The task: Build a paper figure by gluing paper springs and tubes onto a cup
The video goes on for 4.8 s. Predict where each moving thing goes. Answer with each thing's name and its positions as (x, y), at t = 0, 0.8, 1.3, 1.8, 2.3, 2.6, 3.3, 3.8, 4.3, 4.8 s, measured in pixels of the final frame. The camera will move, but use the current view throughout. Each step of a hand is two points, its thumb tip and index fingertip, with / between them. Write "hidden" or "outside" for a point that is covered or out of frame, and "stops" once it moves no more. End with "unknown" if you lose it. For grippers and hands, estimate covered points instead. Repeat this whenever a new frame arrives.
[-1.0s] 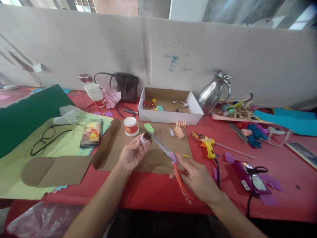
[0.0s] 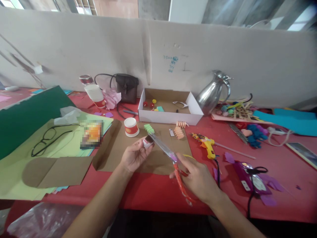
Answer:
left hand: (145, 142)/(146, 137) (142, 139)/(146, 141) (142, 140)/(142, 136) (144, 142)/(145, 136) (143, 140)/(144, 137) (147, 144)/(148, 139) (146, 142)/(148, 142) (143, 140)/(148, 144) (146, 140)/(149, 144) (149, 142)/(148, 134)

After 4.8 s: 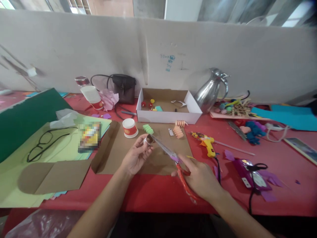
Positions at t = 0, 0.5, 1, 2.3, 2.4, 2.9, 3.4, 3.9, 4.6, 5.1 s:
small white paper tube: (148, 140) (148, 141) (148, 142) (149, 145) (149, 145) (148, 144) (151, 147) (153, 143) (153, 146) (152, 146)
left hand: (148, 143)/(147, 135) (149, 143)/(148, 137) (147, 142)/(149, 140) (147, 141)/(150, 148) (145, 139)/(151, 147) (144, 138)/(149, 142) (147, 140)/(152, 146) (149, 144)/(152, 141) (151, 147)/(155, 144) (150, 145)/(153, 145)
right hand: (177, 170)/(175, 158) (176, 170)/(177, 156) (180, 171)/(175, 159) (184, 173)/(177, 160) (183, 174)/(177, 160) (179, 174)/(177, 159) (179, 171)/(177, 160) (184, 171)/(176, 159) stops

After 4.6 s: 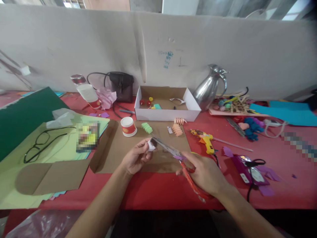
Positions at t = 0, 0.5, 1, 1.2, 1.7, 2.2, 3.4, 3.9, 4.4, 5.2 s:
small white paper tube: (152, 144) (150, 145) (150, 143) (150, 143) (151, 145) (150, 145) (146, 146) (144, 145) (144, 142) (147, 148)
red and yellow scissors: (180, 157) (179, 159) (179, 159) (180, 158) (178, 157) (178, 160) (182, 150) (178, 148) (175, 147) (175, 149)
left hand: (150, 146)/(153, 143) (148, 143)/(151, 144) (148, 145)/(150, 140) (147, 144)/(150, 142) (149, 145)/(153, 143) (146, 143)/(152, 144) (154, 149)/(152, 144) (154, 147)/(150, 146) (142, 135)/(148, 139) (153, 152)/(149, 141)
right hand: (180, 167)/(179, 155) (182, 169)/(178, 158) (184, 169)/(178, 159) (181, 168)/(181, 156) (180, 168)/(178, 158) (183, 170)/(176, 160) (182, 160)/(183, 148) (180, 157)/(180, 146) (174, 148)/(180, 157) (199, 146)/(202, 150)

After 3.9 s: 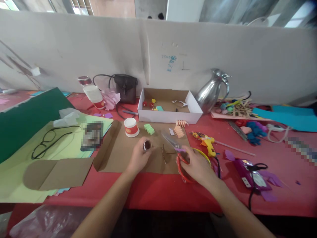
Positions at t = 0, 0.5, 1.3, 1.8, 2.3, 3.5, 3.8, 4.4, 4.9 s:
black eyeglasses: (48, 143) (48, 143) (48, 143) (48, 143) (48, 143) (64, 115) (107, 108) (119, 115) (119, 115)
cardboard piece with rounded end: (58, 174) (58, 174) (58, 174) (58, 174) (58, 174) (58, 174) (58, 174) (58, 174) (42, 186)
left hand: (156, 147)/(152, 147) (145, 136)/(151, 139) (155, 153)/(151, 142) (65, 159)/(61, 153) (41, 156)/(40, 157) (61, 122)/(56, 123) (104, 111)/(105, 112) unknown
right hand: (182, 158)/(182, 148) (175, 149)/(181, 158) (200, 148)/(204, 152) (191, 149)/(188, 150) (145, 156)/(137, 146) (151, 154)/(144, 143) (152, 151)/(145, 142) (151, 151)/(145, 142) (148, 155)/(146, 142)

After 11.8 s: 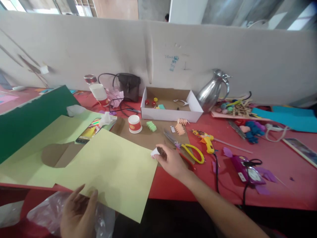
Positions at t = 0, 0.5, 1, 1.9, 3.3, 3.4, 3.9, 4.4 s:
small white paper tube: (156, 153) (161, 152) (150, 143) (150, 141) (144, 161) stops
pale yellow paper sheet: (113, 171) (110, 151) (102, 151) (114, 153) stops
left hand: (99, 189)/(86, 183) (90, 162)/(79, 151) (81, 155)/(74, 146) (110, 153)/(107, 142) (138, 169)/(142, 158) (139, 171)/(141, 159) (142, 175)/(143, 172) (141, 176)/(141, 178)
right hand: (157, 155)/(155, 146) (162, 154)/(161, 147) (153, 142)/(151, 139) (184, 156)/(182, 146) (153, 162)/(142, 159) (154, 160)/(143, 159) (152, 160)/(142, 161) (153, 159)/(142, 162)

